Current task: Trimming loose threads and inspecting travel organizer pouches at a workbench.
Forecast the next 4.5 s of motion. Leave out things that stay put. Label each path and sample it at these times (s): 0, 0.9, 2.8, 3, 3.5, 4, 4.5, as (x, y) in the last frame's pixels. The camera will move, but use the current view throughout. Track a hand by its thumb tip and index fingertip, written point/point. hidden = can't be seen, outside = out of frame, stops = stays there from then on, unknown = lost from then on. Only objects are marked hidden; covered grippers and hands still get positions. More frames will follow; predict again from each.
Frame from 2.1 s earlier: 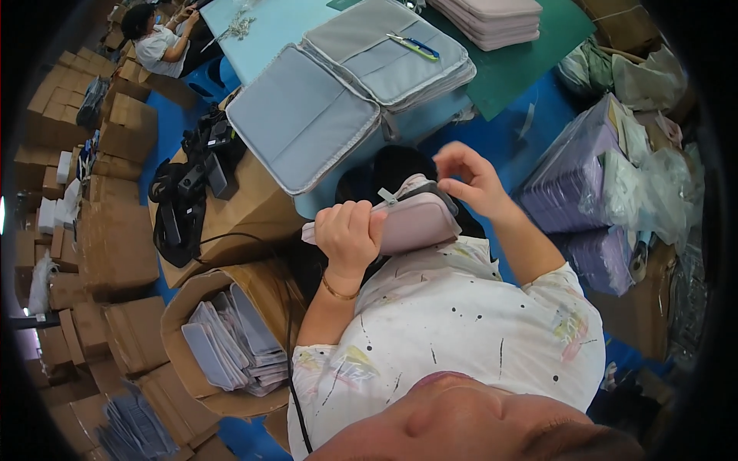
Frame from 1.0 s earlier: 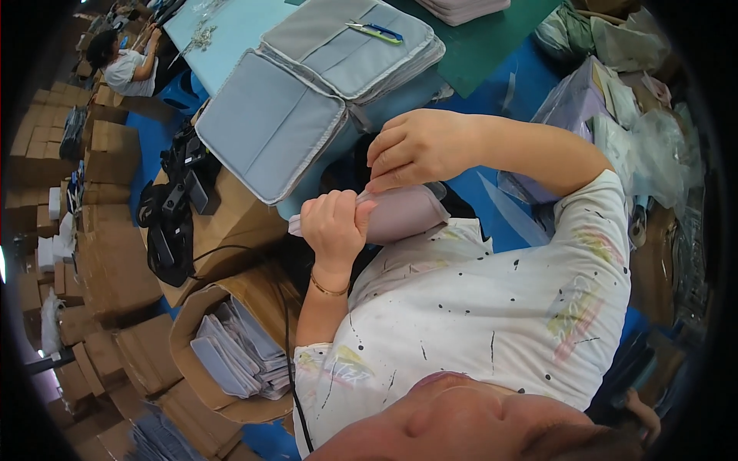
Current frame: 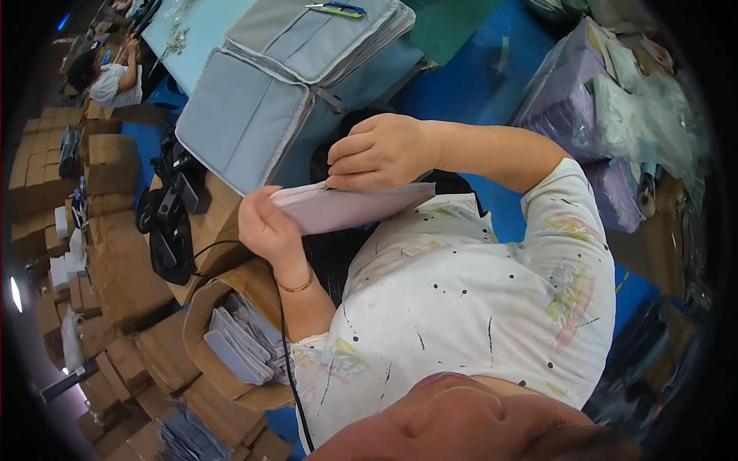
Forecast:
pink zippered pouch: (349, 207) (359, 214) (391, 206) (389, 204) (389, 198) (387, 194) (382, 197)
blue and green thread snips: (338, 9) (338, 9) (338, 9) (338, 9) (338, 9) (383, 74) (425, 149)
left hand: (257, 192)/(272, 190) (239, 224)/(268, 219) (384, 182)/(382, 173) (378, 178)/(378, 172) (373, 172)/(368, 170) (364, 169)/(358, 169) (372, 160)/(360, 160)
right hand: (352, 180)/(337, 178) (316, 201)/(317, 190) (403, 155)/(401, 147) (399, 153)/(396, 146) (341, 56)/(330, 42) (344, 21)/(339, 22) (441, 159)/(419, 131)

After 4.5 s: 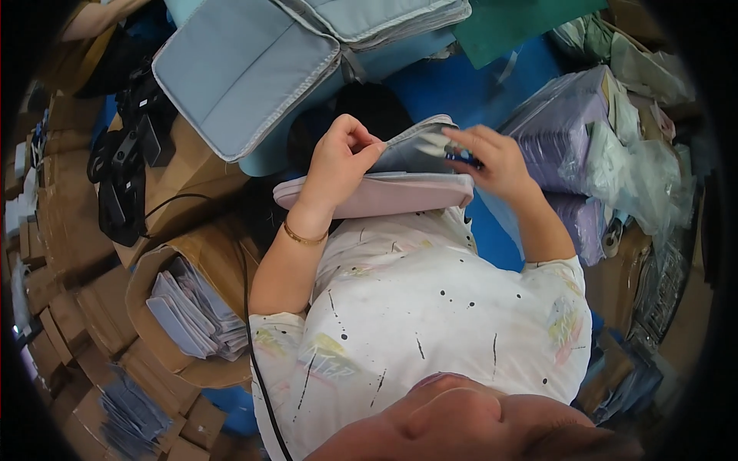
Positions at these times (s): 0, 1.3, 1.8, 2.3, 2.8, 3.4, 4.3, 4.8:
pink zippered pouch: (383, 187) (385, 196) (383, 191) (384, 189) (377, 188) (378, 178) (383, 189) (403, 205)
blue and green thread snips: (450, 151) (452, 69) outside outside stops
left hand: (381, 144)/(367, 140) (394, 160)/(383, 146) (378, 169)/(373, 162) (377, 156)/(378, 146) (365, 153)/(364, 143) (368, 174)/(359, 153) (365, 181)/(355, 164) (390, 187)/(352, 151)
right hand: (453, 162)/(445, 128) (441, 76)/(439, 42) outside (448, 149)/(429, 139) (431, 127)/(431, 125) (432, 166)/(443, 147) (447, 172)/(435, 180) (412, 185)/(385, 172)

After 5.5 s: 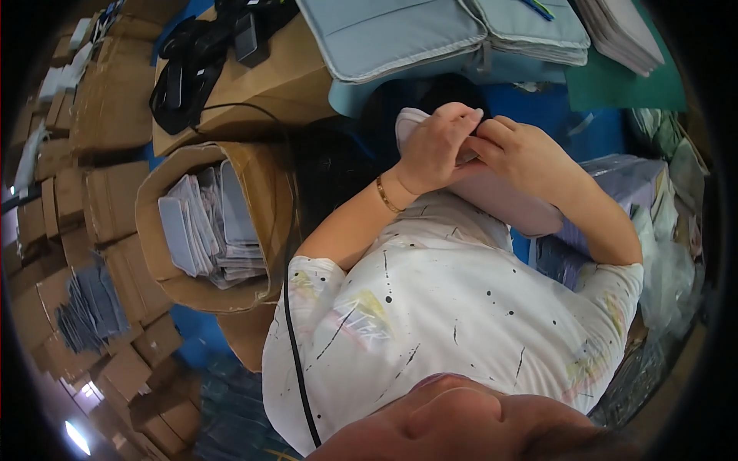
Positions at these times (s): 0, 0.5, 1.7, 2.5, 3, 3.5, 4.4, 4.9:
pink zippered pouch: (482, 187) (479, 182) (438, 135) (447, 142) (466, 147) (457, 140) (456, 139) (464, 125)
left hand: (483, 164)/(480, 113) (469, 161)/(474, 139) (338, 89)/(361, 88) (365, 99)/(355, 67) (400, 103)/(396, 68) (384, 99)/(379, 66) (390, 97)/(383, 66) (396, 102)/(390, 76)
right hand: (491, 163)/(476, 146) (508, 166)/(504, 157) (538, 149)/(551, 147) (537, 147)/(532, 136) (548, 162)/(556, 150) (538, 159)/(550, 146) (536, 134)/(527, 112) (519, 170)/(523, 146)

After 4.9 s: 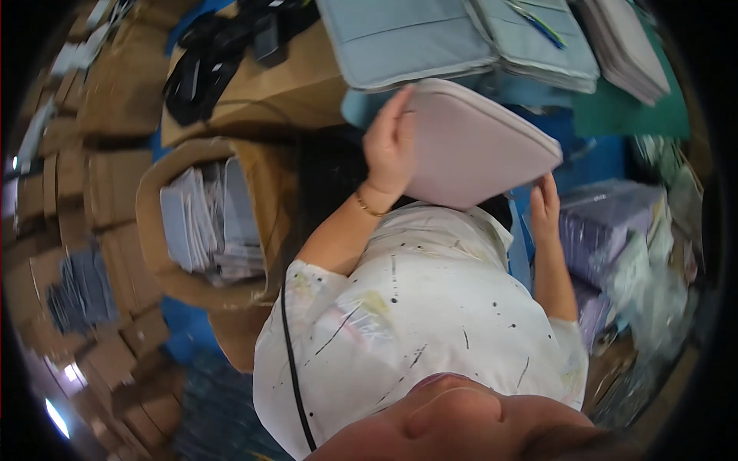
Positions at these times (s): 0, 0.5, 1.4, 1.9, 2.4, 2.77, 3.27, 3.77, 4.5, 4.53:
pink zippered pouch: (470, 144) (515, 141) (490, 135) (515, 101) (504, 77) (410, 44) (386, 26) (378, 29) stops
blue and green thread snips: (537, 24) (537, 24) (537, 24) (535, 23) (533, 22) (531, 21) (527, 48) (464, 108) (479, 102) (477, 100)
left hand: (408, 116)/(405, 91) (325, 175)/(320, 169) (327, 223)/(323, 210) (316, 164)/(305, 146) (395, 185)/(394, 151) (352, 119)/(346, 96) (342, 86)/(325, 77) (434, 79)/(436, 57) (430, 57)/(427, 22) (429, 57)/(422, 21)
right hand: (520, 190)/(525, 167) (554, 182)/(556, 165) (525, 170)/(529, 150) (575, 132)/(563, 117) (573, 102)/(554, 87) (518, 34)/(518, 29) (529, 43)/(523, 39) (431, 112)/(434, 98) (473, 122)/(484, 84) (472, 118)/(483, 80)

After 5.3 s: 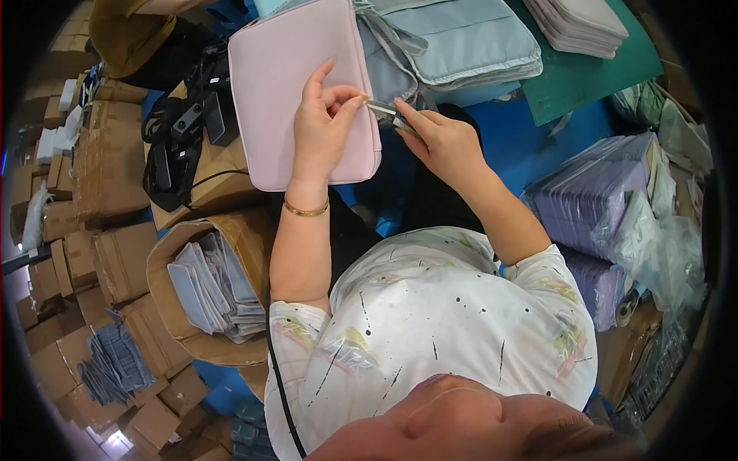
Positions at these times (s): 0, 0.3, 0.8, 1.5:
blue and green thread snips: (393, 114) (403, 108) (390, 96) (416, 125)
left hand: (359, 98)/(335, 67) (356, 96)/(328, 65) (349, 91)/(318, 63) (345, 86)/(314, 60)
right hand: (404, 132)/(398, 103) (414, 127)/(405, 95) (396, 107)/(400, 91) (409, 137)/(416, 113)

